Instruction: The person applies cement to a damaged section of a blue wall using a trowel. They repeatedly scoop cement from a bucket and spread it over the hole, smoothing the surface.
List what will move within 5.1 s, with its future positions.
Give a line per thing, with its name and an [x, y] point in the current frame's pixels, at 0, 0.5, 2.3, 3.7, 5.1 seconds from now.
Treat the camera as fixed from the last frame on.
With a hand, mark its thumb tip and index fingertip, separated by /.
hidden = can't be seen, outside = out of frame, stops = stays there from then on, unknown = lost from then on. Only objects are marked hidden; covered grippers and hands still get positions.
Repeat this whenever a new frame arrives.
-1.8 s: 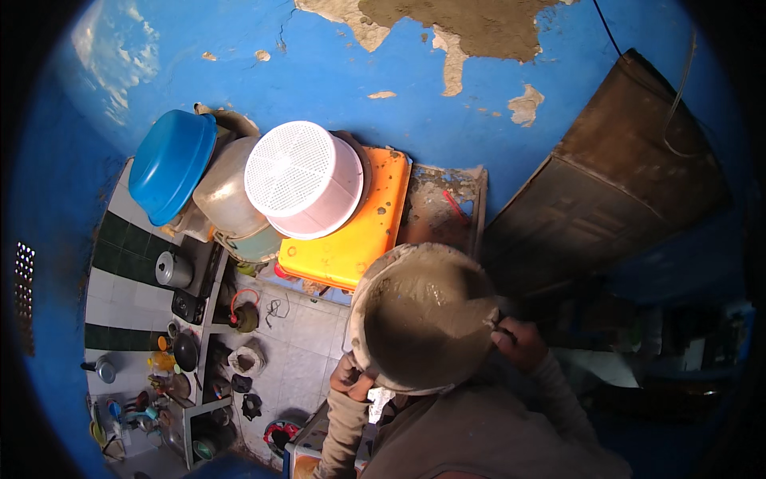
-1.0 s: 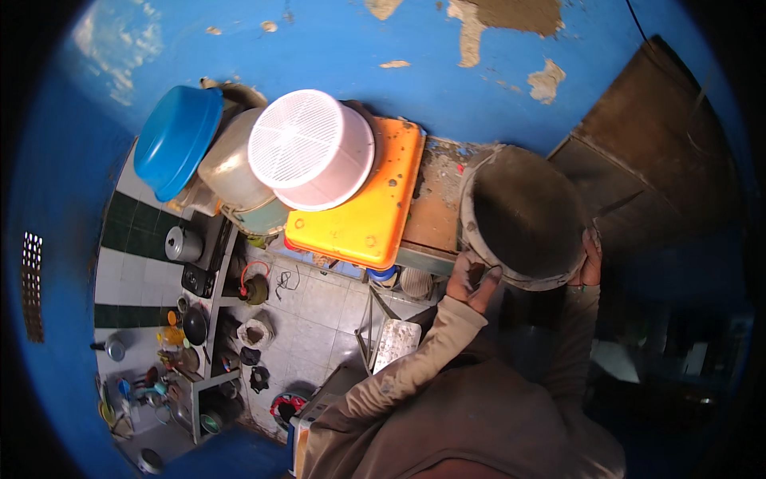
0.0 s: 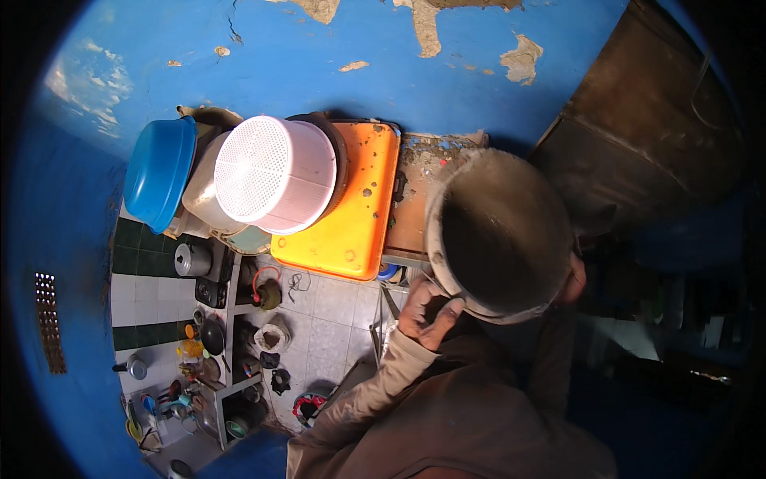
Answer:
round cement bucket: [499, 236] [440, 205] [441, 243] [435, 192] [435, 192]
metal cement trowel: hidden hidden [430, 100] [450, 198] [449, 205]
white plastic colander: [274, 174] [274, 174] [274, 174] [274, 174] [269, 150]
brown plastic basket: [336, 156] [336, 156] [336, 156] [336, 156] [321, 179]
left hand: [457, 305]/[452, 288] [395, 243]/[393, 237] [394, 291]/[390, 277] [326, 266]/[333, 255] [305, 256]/[318, 232]
right hand: [573, 254]/[565, 236] [506, 228]/[495, 216] [458, 122]/[463, 115] [482, 202]/[481, 188] [485, 210]/[476, 193]

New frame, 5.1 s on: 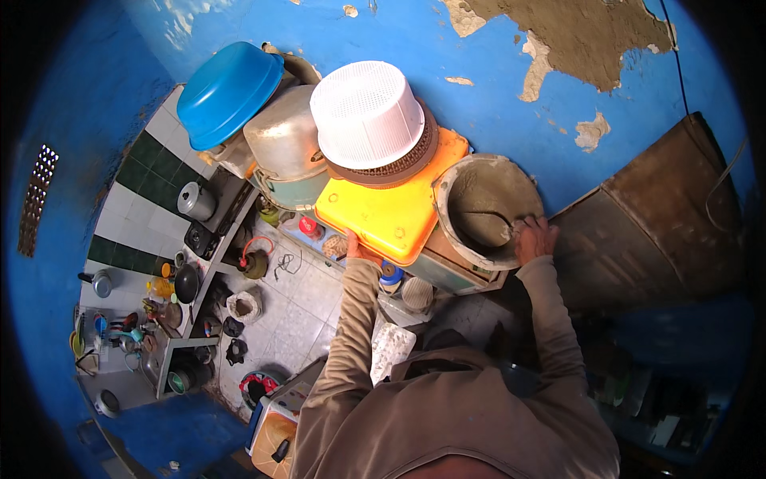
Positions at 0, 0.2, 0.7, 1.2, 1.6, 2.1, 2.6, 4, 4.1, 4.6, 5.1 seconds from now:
metal cement trowel: [493, 229] [494, 227] [492, 228] [493, 228] [513, 202] [471, 199] [506, 216] [509, 225] [510, 223] [515, 228] [513, 236]
left hand: [347, 228]/[363, 212] [346, 241]/[363, 222] [341, 234]/[354, 220] [342, 230]/[351, 226] [444, 269]/[432, 258] [464, 238]/[445, 216] [463, 244]/[444, 218] [457, 236]/[442, 215] [455, 237]/[442, 216] [474, 235]/[472, 214] [494, 221]/[492, 214]
right hand: [521, 243]/[519, 226] [523, 241]/[519, 226] [520, 239]/[515, 229] [518, 235]/[516, 230] [538, 212]/[537, 210] [496, 210]/[496, 208] [523, 223]/[523, 214] [535, 241]/[533, 248] [538, 239]/[536, 246] [541, 246]/[541, 254] [539, 253]/[538, 261]

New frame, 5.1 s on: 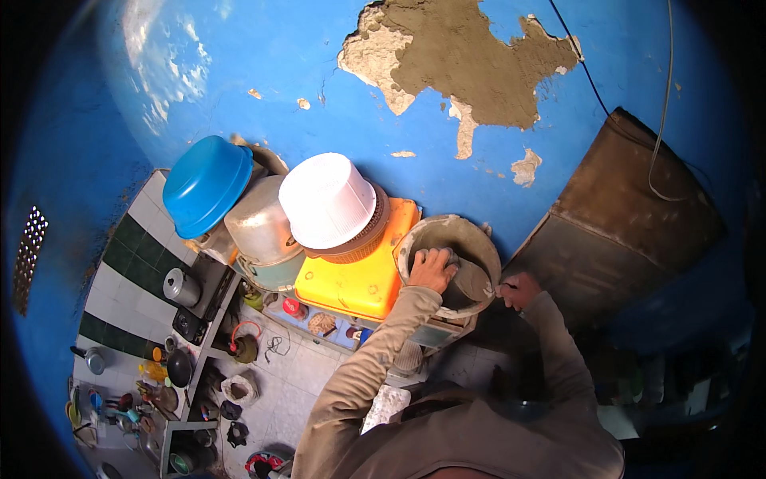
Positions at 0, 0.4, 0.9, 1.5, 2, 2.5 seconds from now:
metal cement trowel: [474, 281] [482, 262] [483, 252] [483, 221] [412, 180] [438, 73]
left hand: [452, 272]/[450, 267] [498, 308]/[504, 298] [439, 325]/[447, 311] [394, 363]/[392, 353] [376, 378]/[375, 372] [367, 398]/[365, 392]
right hand: [500, 289]/[502, 297] [508, 272]/[512, 278] [513, 261]/[516, 255] [523, 236]/[524, 228] [496, 185]/[485, 171] [508, 102]/[502, 99]

